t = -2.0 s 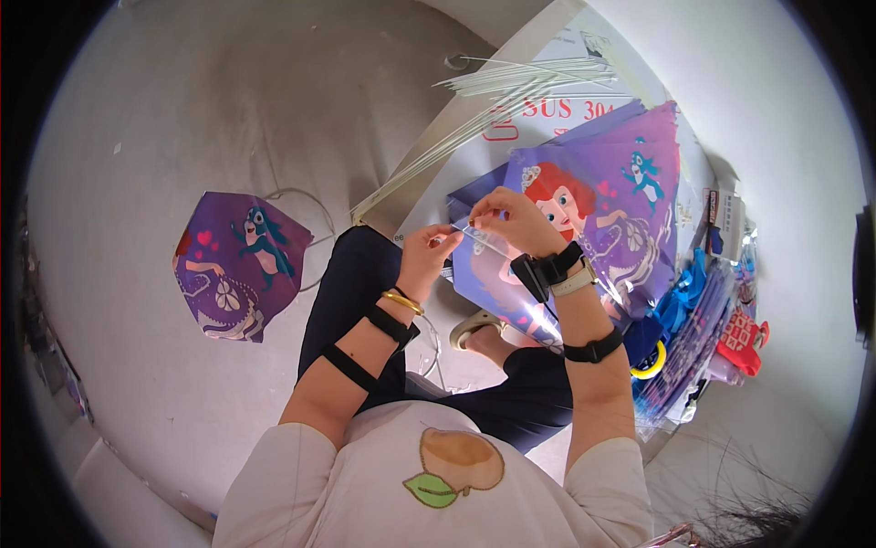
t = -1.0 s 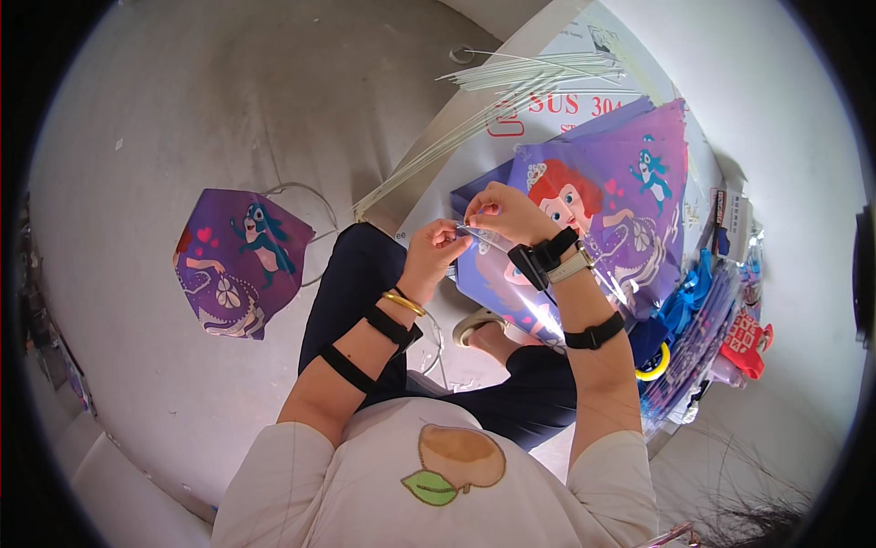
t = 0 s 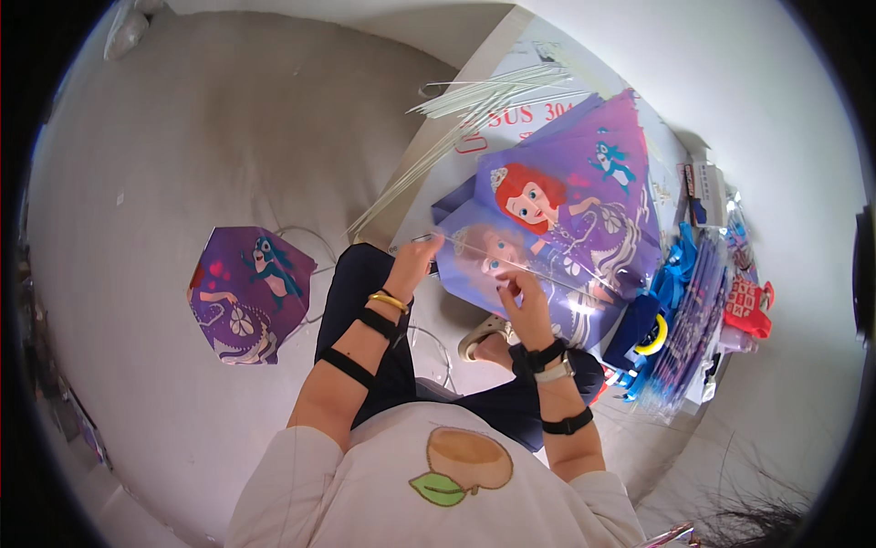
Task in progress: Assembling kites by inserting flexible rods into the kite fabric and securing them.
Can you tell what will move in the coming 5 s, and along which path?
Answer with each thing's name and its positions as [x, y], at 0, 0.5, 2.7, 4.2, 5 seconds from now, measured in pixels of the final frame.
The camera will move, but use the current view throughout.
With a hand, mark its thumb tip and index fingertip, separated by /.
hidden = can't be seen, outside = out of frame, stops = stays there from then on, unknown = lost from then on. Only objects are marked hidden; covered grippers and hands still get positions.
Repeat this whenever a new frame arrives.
purple princess kite fabric: [550, 240] [552, 256] [565, 237] [567, 217] [568, 220]
left hand: [437, 239]/[432, 257] [446, 258]/[442, 263] [467, 145]/[476, 148] [486, 154]/[482, 167] [483, 158]/[478, 168]
right hand: [504, 290]/[504, 279] [488, 348]/[491, 339] [557, 171]/[559, 167] [550, 148]/[552, 146] [548, 148]/[550, 144]

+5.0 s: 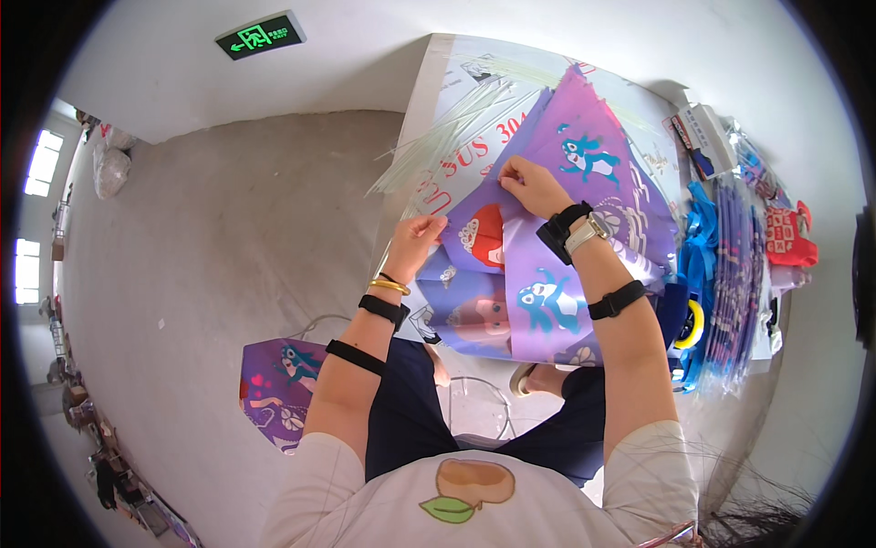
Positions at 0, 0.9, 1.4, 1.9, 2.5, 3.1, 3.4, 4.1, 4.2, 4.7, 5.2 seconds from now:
purple princess kite fabric: [554, 244] [540, 272] [557, 245] [567, 236] [566, 216] stops
left hand: [443, 219]/[445, 228] [431, 238]/[425, 244] [439, 237]/[434, 246] [440, 232]/[434, 243] [407, 264]/[411, 260] [487, 377]/[487, 370] [483, 395]/[485, 388] [496, 412]/[500, 406] [496, 413]/[500, 406] [496, 402]/[496, 391] [502, 348]/[492, 321]
right hand: [504, 180]/[506, 174] [591, 306]/[592, 313] [677, 196]/[645, 183] [702, 158]/[675, 161] [696, 244]/[683, 224] outside outside unknown

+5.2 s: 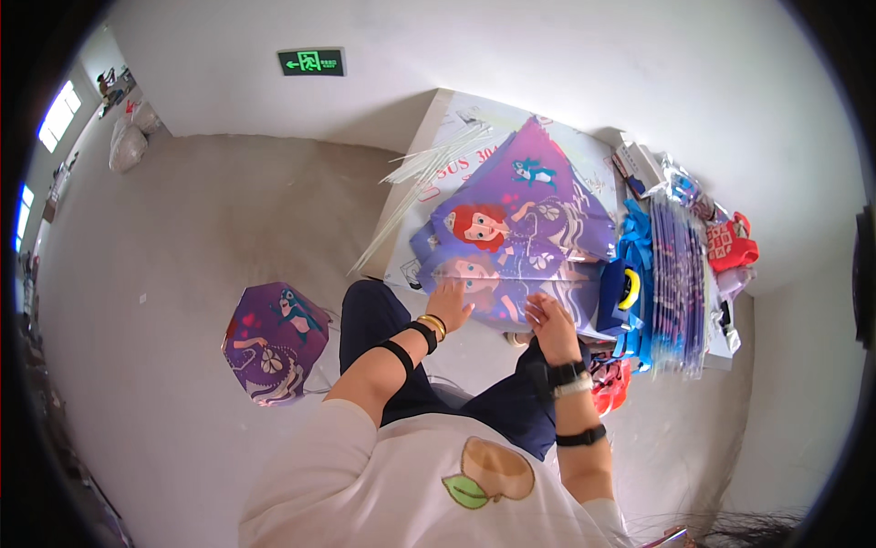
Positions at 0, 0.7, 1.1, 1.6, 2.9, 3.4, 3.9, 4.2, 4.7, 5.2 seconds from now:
thin white kite rod: hidden hidden hidden hidden hidden hidden [410, 200] [413, 199] [471, 255] [488, 259]
right hand: [546, 302]/[534, 298] [497, 225]/[495, 216] [494, 252]/[487, 247] [524, 305]/[525, 297] [517, 257]/[531, 243] [526, 257]/[536, 246] [515, 317]/[523, 303] [509, 319]/[514, 306] [499, 309]/[501, 301] [515, 323]/[514, 319]

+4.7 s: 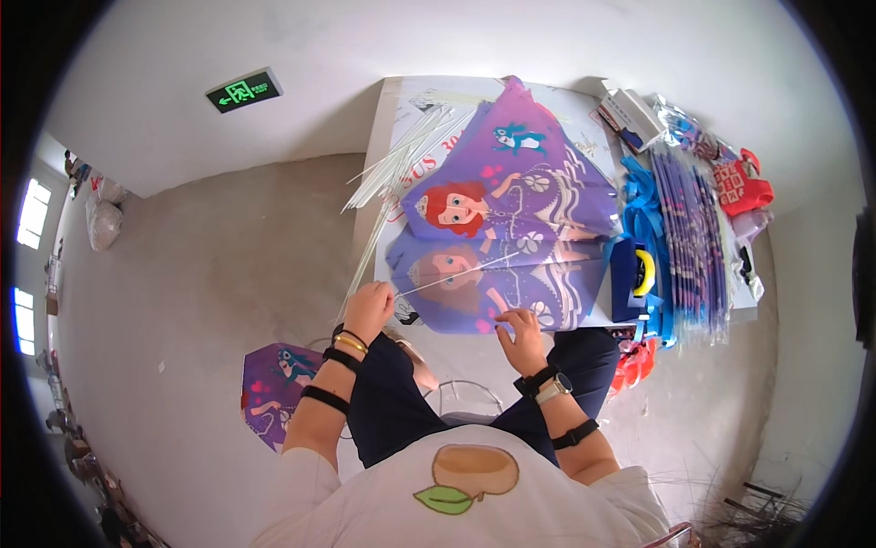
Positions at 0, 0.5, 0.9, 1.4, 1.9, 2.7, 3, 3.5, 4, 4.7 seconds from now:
thin white kite rod: [458, 274] [478, 272] [494, 270] [484, 272] [485, 272] [488, 272] [487, 272] [483, 272] [495, 269] [507, 268]
right hand: [501, 329]/[501, 319] [521, 336]/[520, 331] [526, 287]/[525, 282] [520, 270]/[518, 263] [512, 267]/[512, 264] [527, 264]/[525, 262] [527, 265]/[526, 262] [521, 274]/[517, 266] [558, 316]/[557, 308] [637, 306]/[638, 307]

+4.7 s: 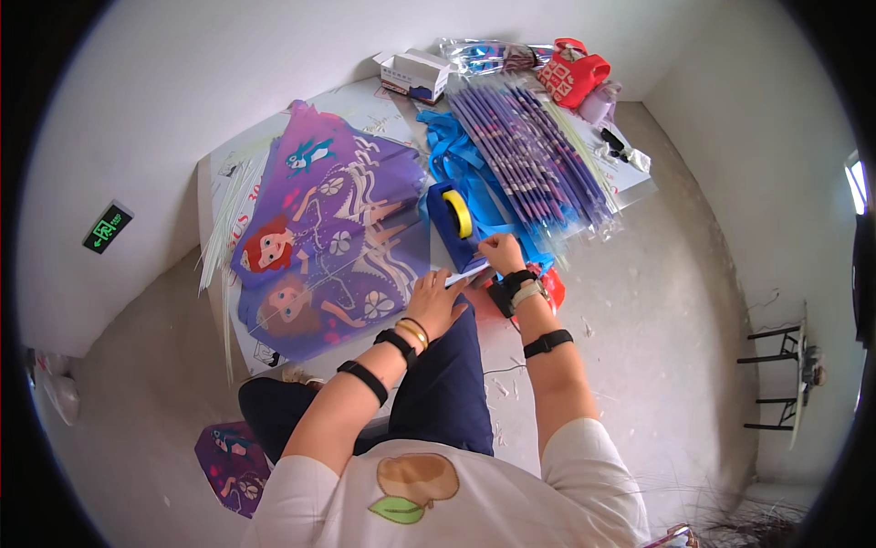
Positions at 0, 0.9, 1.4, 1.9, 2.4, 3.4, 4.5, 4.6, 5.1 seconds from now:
strip of clear tape: [468, 271] [510, 344] [518, 340] [507, 346] [511, 346] [324, 285] [332, 285] stops
left hand: [463, 305]/[465, 278] [464, 283]/[470, 257] [463, 258]/[465, 230] [469, 269]/[468, 263] [460, 272]/[456, 273] [247, 334]/[247, 337] [261, 329]/[260, 334] stops
right hand: [481, 245]/[485, 245] [557, 415]/[556, 414] [566, 422]/[567, 422] [555, 418]/[552, 419] [563, 417]/[561, 416] [399, 241]/[402, 231] stops

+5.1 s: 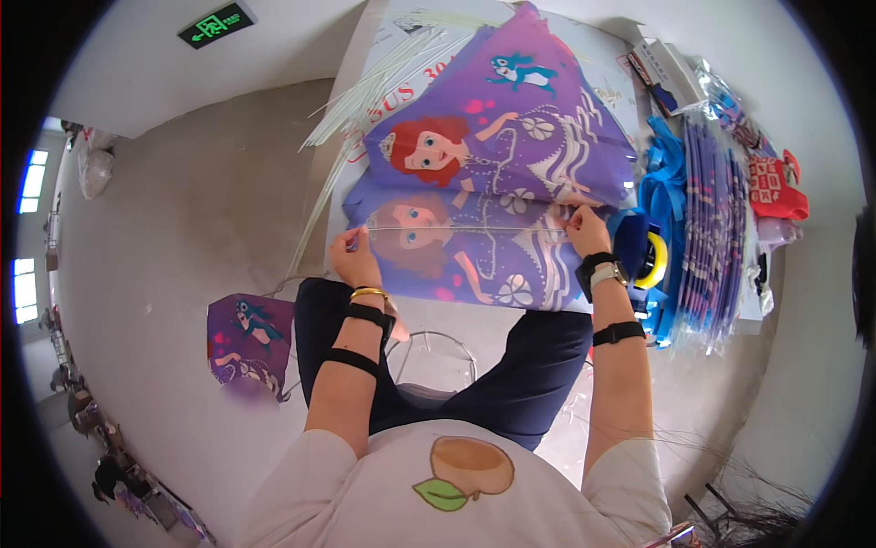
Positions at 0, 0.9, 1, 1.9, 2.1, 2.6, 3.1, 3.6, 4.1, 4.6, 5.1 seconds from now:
strip of clear tape: hidden hidden hidden hidden hidden hidden hidden [619, 308] [630, 307] [623, 326] [623, 325]
left hand: [364, 228]/[357, 232] [366, 228]/[360, 230] [367, 228]/[361, 230] [379, 234]/[368, 225] [440, 260]/[436, 230] [390, 260]/[375, 236] [542, 371]/[551, 357] [597, 343]/[624, 322] [598, 328]/[625, 314] stops
right hand: [568, 225]/[575, 222] [570, 225]/[576, 221] [570, 225]/[577, 221] [561, 223]/[560, 215] [466, 253]/[458, 232] [571, 264]/[571, 250] [646, 307]/[649, 303] [635, 299]/[637, 293] [641, 304]/[637, 305] [626, 332]/[622, 332] [621, 339]/[617, 337]

